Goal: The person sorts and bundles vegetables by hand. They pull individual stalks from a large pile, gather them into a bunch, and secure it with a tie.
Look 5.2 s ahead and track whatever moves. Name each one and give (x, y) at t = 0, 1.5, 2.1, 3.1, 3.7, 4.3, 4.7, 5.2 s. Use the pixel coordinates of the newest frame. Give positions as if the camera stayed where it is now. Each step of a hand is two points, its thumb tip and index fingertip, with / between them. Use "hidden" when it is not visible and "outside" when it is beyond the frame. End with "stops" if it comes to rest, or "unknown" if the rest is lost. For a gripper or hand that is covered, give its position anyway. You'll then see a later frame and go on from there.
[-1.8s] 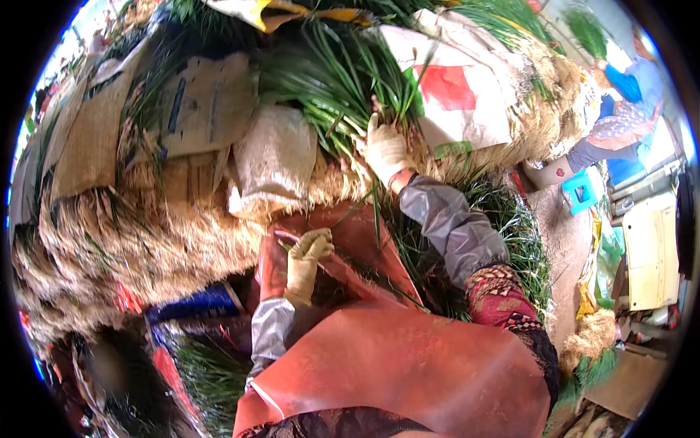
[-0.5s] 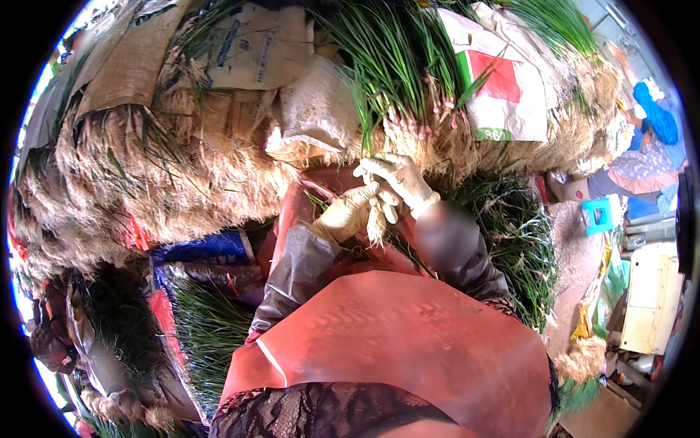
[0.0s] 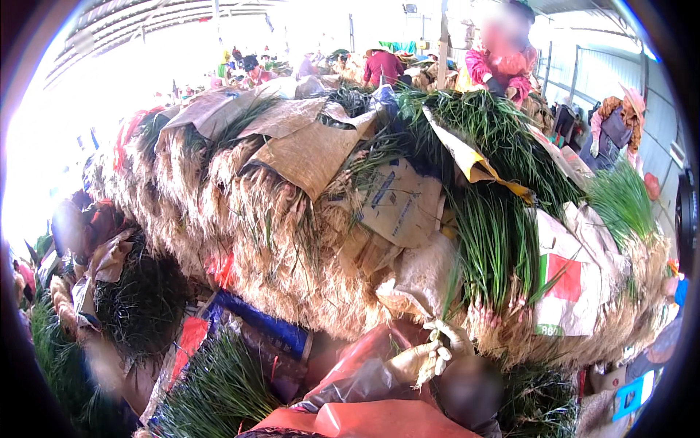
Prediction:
bunch of green garlic stalks: (446, 307) (471, 305) (445, 322) (440, 316) (446, 323) (430, 312) (430, 315) (431, 320)
left hand: (440, 348)/(451, 363) (463, 341)/(465, 343) (450, 350)/(449, 355) (448, 344)/(449, 354) (455, 349)/(461, 357) (444, 332)/(451, 337) (446, 324)/(452, 335) (448, 337)/(450, 348)
right hand: (451, 318)/(436, 321) (463, 329)/(463, 323) (464, 325)/(474, 317) (501, 328)/(497, 333) (479, 321)/(479, 324) (473, 315)/(466, 317) (449, 318)/(447, 318) (458, 318)/(462, 320)

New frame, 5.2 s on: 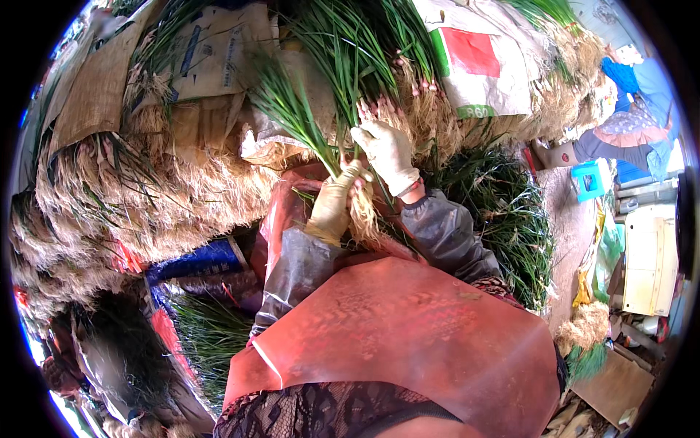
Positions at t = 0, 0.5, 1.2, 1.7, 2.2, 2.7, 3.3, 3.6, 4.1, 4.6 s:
bunch of green garlic stalks: (320, 150) (322, 161) (314, 161) (284, 152) (313, 131) (334, 153) (334, 158) (340, 151) (347, 162) (329, 159)
left hand: (354, 160)/(363, 172) (354, 183)/(363, 190) (348, 175)/(357, 180) (312, 172)/(321, 165) (340, 140)/(349, 139) (372, 174)/(379, 176) (383, 181)/(383, 182) (378, 178)/(377, 180) (371, 183)/(391, 187) (357, 176)/(366, 176)
right hand: (355, 131)/(362, 130) (338, 150)/(330, 151) (360, 136)/(367, 141) (358, 143)/(362, 136) (387, 103)/(388, 107) (372, 146)/(376, 140) (415, 126)/(406, 127) (368, 143)/(371, 142) (391, 156)/(382, 159) (393, 126)/(380, 133)

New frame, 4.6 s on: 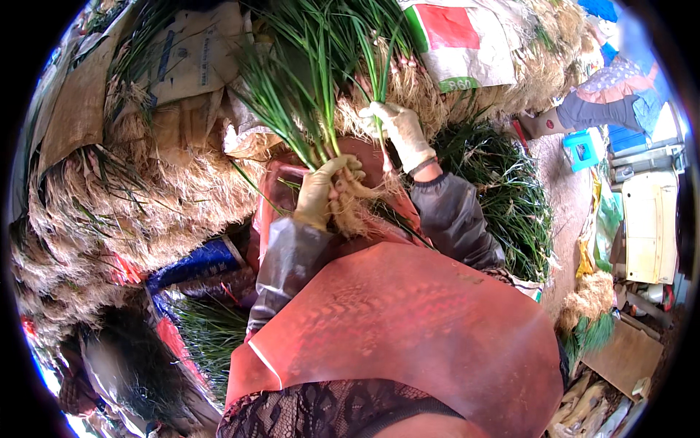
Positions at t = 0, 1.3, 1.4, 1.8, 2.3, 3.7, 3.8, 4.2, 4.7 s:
bunch of green garlic stalks: (312, 145) (298, 138) (300, 140) (297, 140) (275, 148) (278, 137) (287, 135) (275, 140) (283, 137)
left hand: (342, 159)/(351, 158) (339, 146)/(341, 147) (339, 146)/(343, 149) (341, 150)/(349, 153) (302, 160)/(308, 151) (318, 146)/(321, 148) (322, 146)/(325, 148) (296, 161)/(308, 147) (318, 141)/(326, 140)
right hand: (374, 105)/(362, 114) (352, 125)/(355, 125) (349, 121)/(347, 120) (357, 101)/(363, 73) (380, 131)/(385, 126) (316, 120)/(320, 119) (327, 112)/(331, 112) (334, 94)/(352, 77) (333, 95)/(341, 100)

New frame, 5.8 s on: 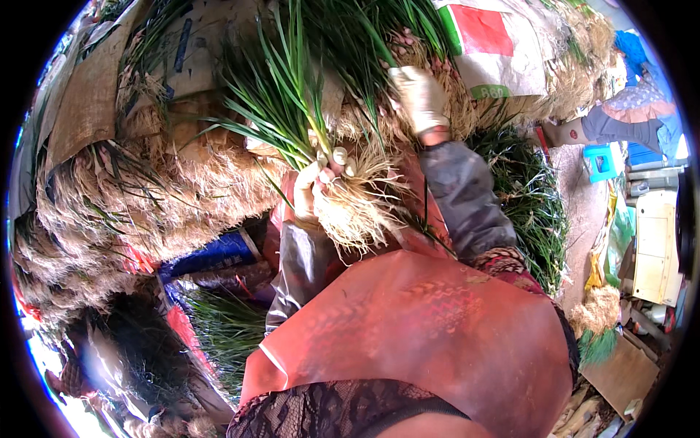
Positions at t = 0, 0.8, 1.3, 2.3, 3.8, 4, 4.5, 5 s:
bunch of green garlic stalks: (302, 142) (310, 171) (306, 163) (297, 163) (307, 144) (312, 140) (319, 147) (323, 153)
left hand: (317, 161)/(326, 172) (321, 200)/(331, 177) (337, 190)/(345, 182) (296, 184)/(313, 175) (329, 175)/(341, 155) (346, 160)/(359, 152) (348, 170)/(358, 160) (356, 167)/(367, 169)
right hand: (394, 75)/(403, 75) (364, 143)/(367, 140) (352, 136)/(362, 139) (348, 154)/(330, 145) (410, 94)/(414, 93) (398, 117)/(392, 113) (394, 124)/(379, 135) (368, 140)/(370, 138)

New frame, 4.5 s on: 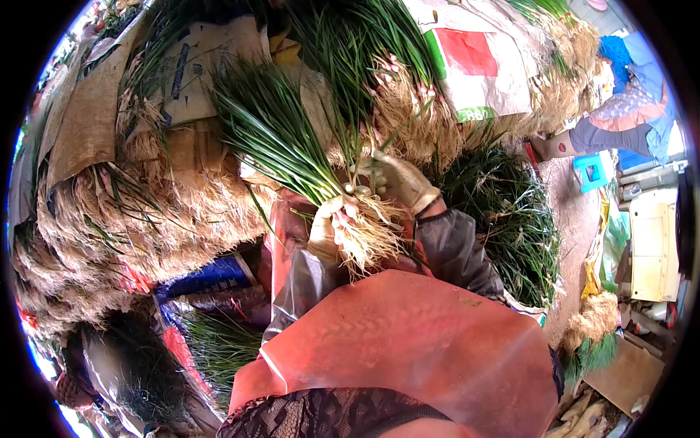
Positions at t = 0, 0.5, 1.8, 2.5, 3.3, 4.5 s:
bunch of green garlic stalks: (310, 175) (313, 182) (299, 181) (318, 158) (332, 179) (322, 183)
left hand: (338, 197)/(347, 188) (345, 195)/(356, 197) (317, 207)/(336, 200) (349, 172)/(364, 165) (349, 195)/(366, 190) (346, 199)/(363, 194)
right hand: (381, 151)/(367, 163) (357, 168)/(359, 165) (409, 185)/(414, 186) (401, 143)/(402, 142) (389, 161)/(380, 159) (513, 184)/(513, 182)

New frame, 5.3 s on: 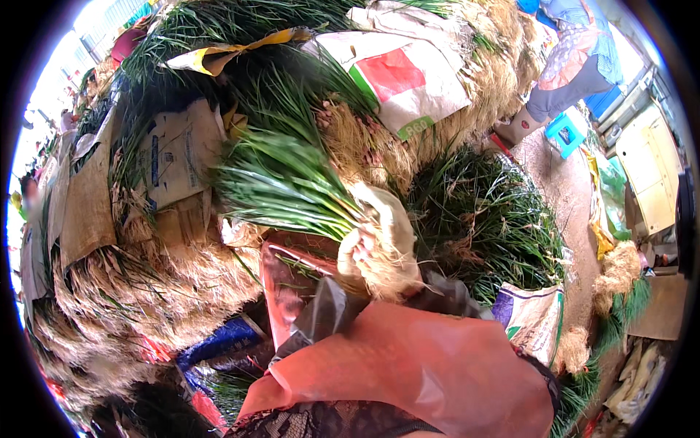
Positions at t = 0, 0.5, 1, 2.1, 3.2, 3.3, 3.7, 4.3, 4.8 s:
bunch of green garlic stalks: (326, 212) (270, 243) (275, 390) (277, 416) (232, 387) stops
small bunch of green garlic stalks: hidden hidden hidden hidden (297, 213) (296, 216) (255, 235) (268, 227) (262, 240)
left hand: (343, 225)/(357, 216) (313, 246)/(326, 238) (342, 291)/(344, 281) (294, 394)/(295, 410) (317, 237)/(329, 238) (316, 239)/(327, 239) (263, 253)/(293, 254) (292, 226)/(306, 225) (288, 238)/(301, 240)
right hand: (377, 218)/(372, 192) (367, 258)/(349, 239) (281, 314)/(251, 284) (325, 271)/(314, 262) (301, 220)/(298, 218) (300, 221)/(301, 219) (355, 215)/(369, 204) (303, 204)/(313, 203) (307, 172)/(307, 183)

